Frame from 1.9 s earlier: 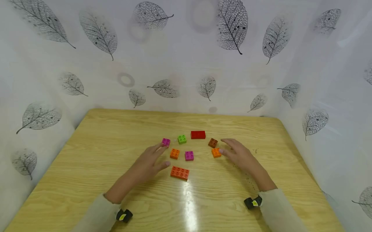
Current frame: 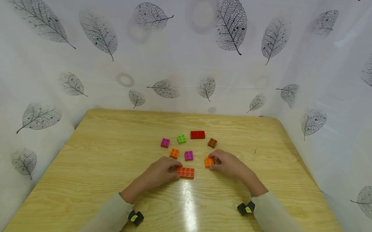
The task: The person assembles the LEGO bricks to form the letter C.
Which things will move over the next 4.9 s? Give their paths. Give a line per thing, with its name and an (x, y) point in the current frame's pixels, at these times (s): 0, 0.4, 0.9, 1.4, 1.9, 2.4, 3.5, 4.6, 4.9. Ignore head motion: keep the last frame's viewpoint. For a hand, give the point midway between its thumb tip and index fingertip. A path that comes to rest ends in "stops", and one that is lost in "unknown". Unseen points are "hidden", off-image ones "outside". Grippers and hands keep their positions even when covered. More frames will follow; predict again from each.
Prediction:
orange 2x2 brick: (209, 162) (206, 166) (201, 167) stops
left hand: (181, 172) (183, 172) (185, 172) (186, 172) (186, 172) (186, 172) (188, 154) (187, 157) (184, 161)
right hand: (209, 163) (205, 167) (200, 169) stops

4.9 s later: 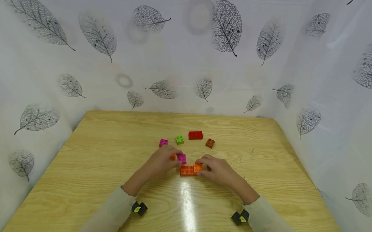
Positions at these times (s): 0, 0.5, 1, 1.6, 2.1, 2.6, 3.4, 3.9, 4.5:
magenta 2x2 brick: (182, 159) (176, 162) (180, 168) (181, 169) stops
left hand: (181, 160) (177, 164) (181, 170) (182, 170) (182, 171) (178, 163) (175, 155) (174, 154) (178, 160)

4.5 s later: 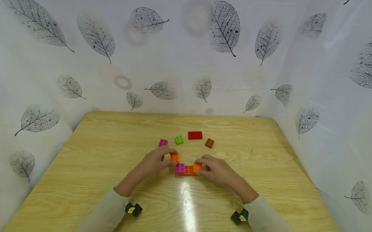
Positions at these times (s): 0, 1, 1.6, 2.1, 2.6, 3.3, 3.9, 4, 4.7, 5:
orange 2x2 brick: (174, 158) (179, 165) stops
left hand: (177, 159) (182, 166) (182, 166) (182, 166) (183, 167) (183, 168) (172, 153) (169, 150) (165, 142) (164, 141)

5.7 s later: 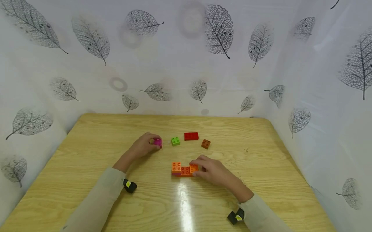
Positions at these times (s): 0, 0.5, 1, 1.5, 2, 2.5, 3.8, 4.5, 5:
magenta 2x2 brick: (158, 142) (160, 147) (165, 153) (174, 162) (176, 164) stops
left hand: (160, 143) (162, 147) (168, 154) (176, 164) (179, 166) (180, 167) (175, 142) stops

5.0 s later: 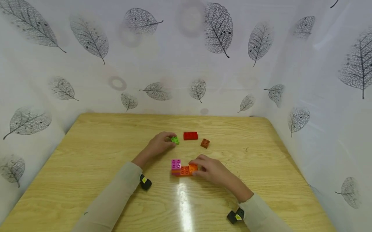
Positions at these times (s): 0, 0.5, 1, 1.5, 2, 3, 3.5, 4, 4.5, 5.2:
lime green 2x2 brick: (175, 140) (174, 141) (174, 145) (175, 153) (173, 156) (175, 162) stops
left hand: (176, 140) (176, 141) (175, 145) (176, 154) (174, 157) (177, 163) (177, 163) (177, 162) stops
right hand: (190, 169) (190, 169) (190, 169) (190, 169) (190, 169) (190, 169) (190, 169) (190, 169) (189, 169) (179, 162)

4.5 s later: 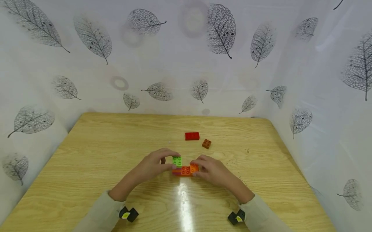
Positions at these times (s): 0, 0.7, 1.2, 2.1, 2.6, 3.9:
right hand: (191, 169) (181, 162) (178, 163) (179, 162) (179, 162) (194, 133)

